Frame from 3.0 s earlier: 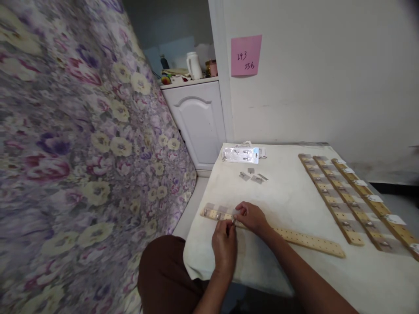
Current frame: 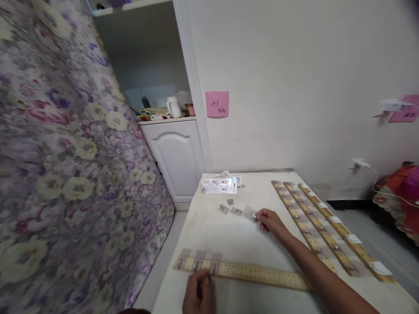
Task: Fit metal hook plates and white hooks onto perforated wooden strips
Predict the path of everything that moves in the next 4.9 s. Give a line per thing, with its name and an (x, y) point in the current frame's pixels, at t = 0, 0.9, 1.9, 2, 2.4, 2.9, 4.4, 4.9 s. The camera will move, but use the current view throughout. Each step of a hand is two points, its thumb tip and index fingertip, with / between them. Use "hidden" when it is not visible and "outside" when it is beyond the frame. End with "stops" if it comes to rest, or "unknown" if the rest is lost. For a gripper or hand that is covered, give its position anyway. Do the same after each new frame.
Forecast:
metal hook on clear square plate: (251, 214) (241, 268) (234, 266) stops
right hand: (258, 217)/(257, 220) (246, 285)/(250, 288) (244, 262)/(242, 259) (243, 261)/(240, 259) (239, 262)/(237, 259) (238, 259)/(236, 257) (239, 259)/(237, 256) (234, 267)/(236, 258)

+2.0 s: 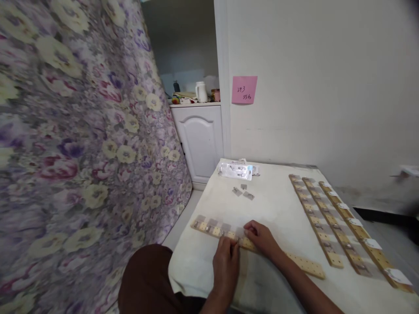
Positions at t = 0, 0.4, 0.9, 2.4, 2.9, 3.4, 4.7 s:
metal hook on clear square plate: (239, 235) (239, 234) (238, 233) (238, 235) (238, 235) (238, 235) (235, 225)
left hand: (236, 244)/(238, 249) (236, 244)/(238, 249) (237, 243)/(239, 248) (234, 258)/(241, 242) (233, 258)/(241, 241) (234, 259)/(241, 242) (234, 255)/(238, 246)
right hand: (247, 232)/(245, 231) (244, 232)/(242, 230) (243, 230)/(241, 228) (244, 230)/(242, 228) (239, 235)/(241, 229) (239, 237)/(241, 229) (257, 250)/(256, 244)

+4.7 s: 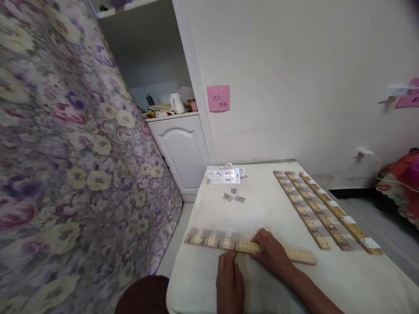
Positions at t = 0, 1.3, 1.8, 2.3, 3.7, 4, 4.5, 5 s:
perforated wooden strip: (247, 248) (244, 240) stops
metal hook on clear square plate: (240, 199) (240, 199) (239, 199) (256, 225) (254, 249) (248, 244) (247, 236) (247, 237)
right hand: (257, 254)/(255, 248) (249, 207)/(247, 207) (244, 200)/(244, 201) (261, 227)/(263, 228) (265, 248)/(261, 244) (258, 239)/(254, 236) (253, 230)/(249, 230) (252, 232)/(248, 230)

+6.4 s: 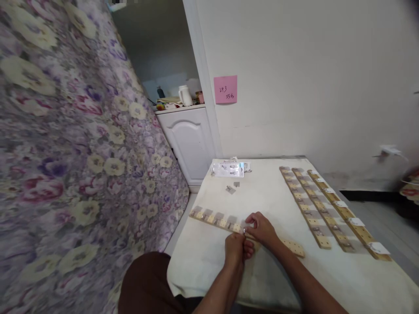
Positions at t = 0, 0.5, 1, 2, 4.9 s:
metal hook on clear square plate: (237, 184) (237, 184) (237, 184) (237, 184) (263, 224)
left hand: (246, 236)/(247, 238) (246, 236)/(247, 238) (244, 234)/(246, 237) (245, 234)/(248, 237) (260, 243)/(258, 251)
right hand: (248, 229)/(248, 224) (248, 228)/(247, 226) (247, 228)/(247, 226) (247, 228)/(247, 228) (268, 220)/(263, 218)

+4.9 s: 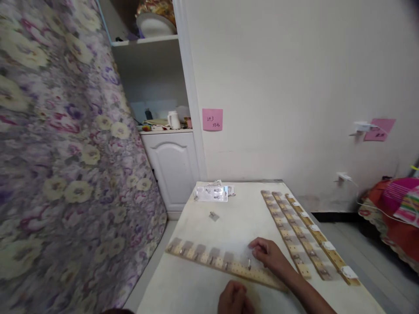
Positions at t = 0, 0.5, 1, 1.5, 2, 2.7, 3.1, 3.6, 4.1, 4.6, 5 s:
metal hook on clear square plate: (249, 258) (248, 267) stops
left hand: (247, 282)/(245, 293) (246, 274)/(246, 284) (247, 275)/(247, 281) (247, 275)/(248, 281) (247, 273)/(249, 281) (246, 270)/(249, 280) (247, 271)/(250, 279) (247, 276)/(248, 286) (220, 232)/(221, 236) (215, 213)/(212, 213) (209, 211)/(211, 214)
right hand: (254, 253)/(249, 251) (252, 259)/(244, 259) (253, 262)/(245, 258) (252, 263)/(244, 258) (248, 267)/(244, 258) (249, 269)/(244, 258) (249, 270)/(244, 258) (251, 257)/(249, 255) stops

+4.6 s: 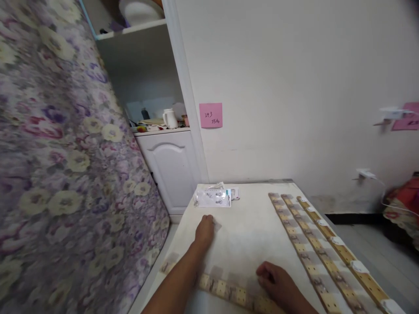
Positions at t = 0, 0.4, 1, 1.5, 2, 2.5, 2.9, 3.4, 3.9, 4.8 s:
metal hook on clear square plate: (216, 224) (215, 222) (257, 271) (276, 297) (276, 305) stops
left hand: (217, 222)/(214, 221) (210, 221)/(212, 224) (245, 275)/(248, 280) outside outside outside outside outside unknown
right hand: (263, 281)/(259, 280) (263, 280)/(259, 278) (264, 260)/(259, 262) (274, 287)/(271, 284) (274, 290)/(270, 289) (274, 294)/(269, 289) (274, 295)/(268, 289) (276, 297)/(270, 290) (278, 300)/(270, 291) (280, 302)/(271, 291)

